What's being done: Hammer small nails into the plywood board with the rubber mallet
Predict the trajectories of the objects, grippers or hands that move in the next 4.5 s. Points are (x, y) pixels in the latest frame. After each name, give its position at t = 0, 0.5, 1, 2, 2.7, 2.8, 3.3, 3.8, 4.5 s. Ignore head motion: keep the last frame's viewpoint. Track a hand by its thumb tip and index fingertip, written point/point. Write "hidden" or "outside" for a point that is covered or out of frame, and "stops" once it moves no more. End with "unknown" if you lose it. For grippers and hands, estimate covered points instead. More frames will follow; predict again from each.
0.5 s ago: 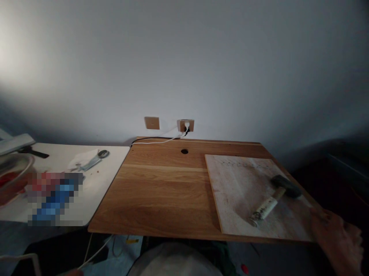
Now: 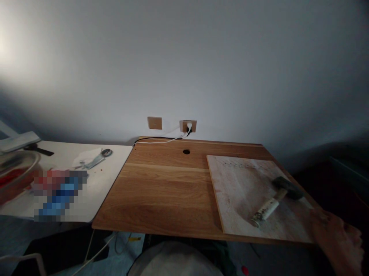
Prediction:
square plywood board: (255, 194) (254, 195) (250, 196) (195, 199) (192, 202) stops
rubber mallet with wooden handle: (276, 200) (276, 200) (276, 200) (214, 201) (209, 202) stops
bunch of small nails: (238, 165) (238, 165) (238, 165) (190, 164) stops

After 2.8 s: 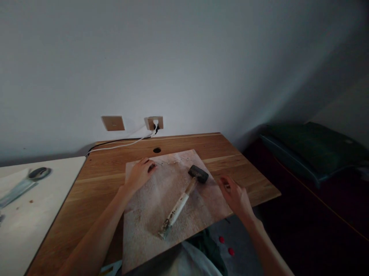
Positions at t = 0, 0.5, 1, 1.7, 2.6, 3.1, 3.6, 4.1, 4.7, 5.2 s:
left hand: (155, 166)/(155, 166) (156, 167)/(155, 167) (142, 168)/(151, 168) (150, 167)/(151, 168) (152, 167)/(152, 168) (153, 165)/(153, 169) (153, 171)/(153, 171) (156, 160)/(157, 163) (156, 164)/(156, 165) (160, 165)/(159, 166)
right hand: (221, 181)/(218, 180) (185, 153)/(185, 154) (187, 156)/(187, 154) (180, 161)/(180, 160) (179, 162)/(175, 162) (176, 162)/(174, 164) (176, 162)/(174, 164) (175, 161)/(173, 165) (171, 162)/(170, 164) (171, 162)/(170, 165)

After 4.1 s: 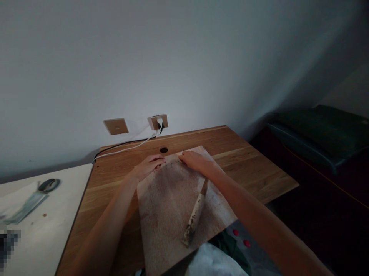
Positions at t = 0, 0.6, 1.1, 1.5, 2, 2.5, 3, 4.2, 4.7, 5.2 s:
square plywood board: (180, 202) (180, 202) (180, 202) (180, 202) (180, 202) (180, 202) (180, 202) (180, 201) (139, 212) (135, 211)
rubber mallet with wooden handle: (201, 199) (201, 199) (201, 199) (201, 199) (201, 199) (201, 199) (201, 199) (200, 198) (149, 212) (141, 213)
bunch of small nails: (173, 162) (172, 163) (173, 163) (174, 162) (176, 173) (180, 178) (178, 181) (198, 186) stops
left hand: (165, 161)/(165, 164) (165, 165)/(164, 166) (169, 165)/(168, 166) (173, 164)/(172, 165) (174, 172)/(172, 177) (174, 176)/(175, 180) (176, 177)/(181, 177) (156, 227)/(157, 212) (98, 235)/(99, 227) (66, 258)/(78, 232)
right hand: (184, 160)/(182, 164) (180, 161)/(179, 163) (180, 161)/(179, 164) (179, 160)/(177, 164) (184, 174)/(181, 179) (184, 177)/(178, 175) (208, 188)/(200, 177) (232, 200)/(228, 191) (195, 224)/(189, 210) (193, 214)/(186, 203)

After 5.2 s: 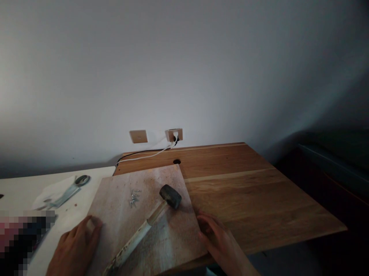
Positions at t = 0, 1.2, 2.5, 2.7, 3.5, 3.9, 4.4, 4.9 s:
square plywood board: (145, 217) (192, 217) stops
rubber mallet with wooden handle: (151, 220) (217, 221) (242, 232) (238, 232) (240, 216) stops
left hand: (85, 247)/(97, 226) (191, 218)/(196, 192) (195, 207)/(204, 212) (199, 205)/(205, 207) (211, 174)/(211, 174) (213, 174)/(213, 175) stops
right hand: (201, 233)/(195, 220) (208, 226)/(203, 215) (239, 230)/(231, 224) (234, 228)/(224, 221) (235, 215)/(232, 217) stops

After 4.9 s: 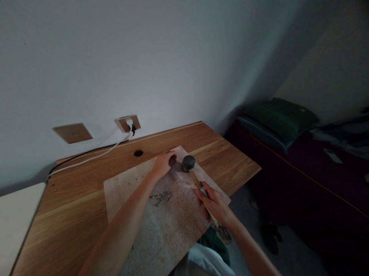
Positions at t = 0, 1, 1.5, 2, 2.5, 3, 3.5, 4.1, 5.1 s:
rubber mallet with wooden handle: (201, 189) (195, 170) (195, 168) (199, 177) (200, 175) (199, 175) (200, 176) (200, 176) (186, 174)
left hand: (174, 161)/(177, 160) (173, 160)/(177, 151) (174, 161)/(178, 152) (173, 160)/(176, 154) (165, 192)/(168, 192) (165, 197)/(168, 197) (167, 163)/(172, 161) (168, 163)/(172, 161) (166, 164)/(171, 154)
right hand: (196, 189)/(195, 190) (189, 167)/(188, 170) (188, 164)/(187, 167) (193, 173)/(194, 178) (194, 173)/(192, 176) (194, 173)/(192, 176) (194, 173)/(193, 178) (194, 173)/(194, 178) (181, 173)/(181, 177)

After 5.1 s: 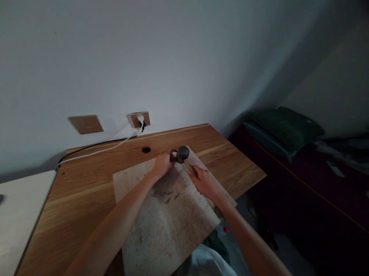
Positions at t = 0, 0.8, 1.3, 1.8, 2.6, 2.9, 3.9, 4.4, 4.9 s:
rubber mallet with wooden handle: (194, 174) (195, 177) (204, 185) (203, 185) (201, 183) (190, 175) (192, 180) (200, 187) (199, 187)
left hand: (173, 163)/(179, 153) (173, 163)/(179, 154) (184, 187)/(188, 183) (166, 164)/(171, 165) (168, 164)/(171, 163) (169, 165)/(172, 159) (167, 166)/(172, 157) (172, 195)/(175, 192) (162, 173)/(165, 174)
right hand: (190, 172)/(189, 176) (191, 175)/(190, 178) (199, 182)/(198, 186) (198, 181)/(197, 185) (196, 180)/(197, 186) (185, 173)/(185, 178) (187, 178)/(186, 180) (196, 185)/(194, 188) (196, 185)/(194, 188)

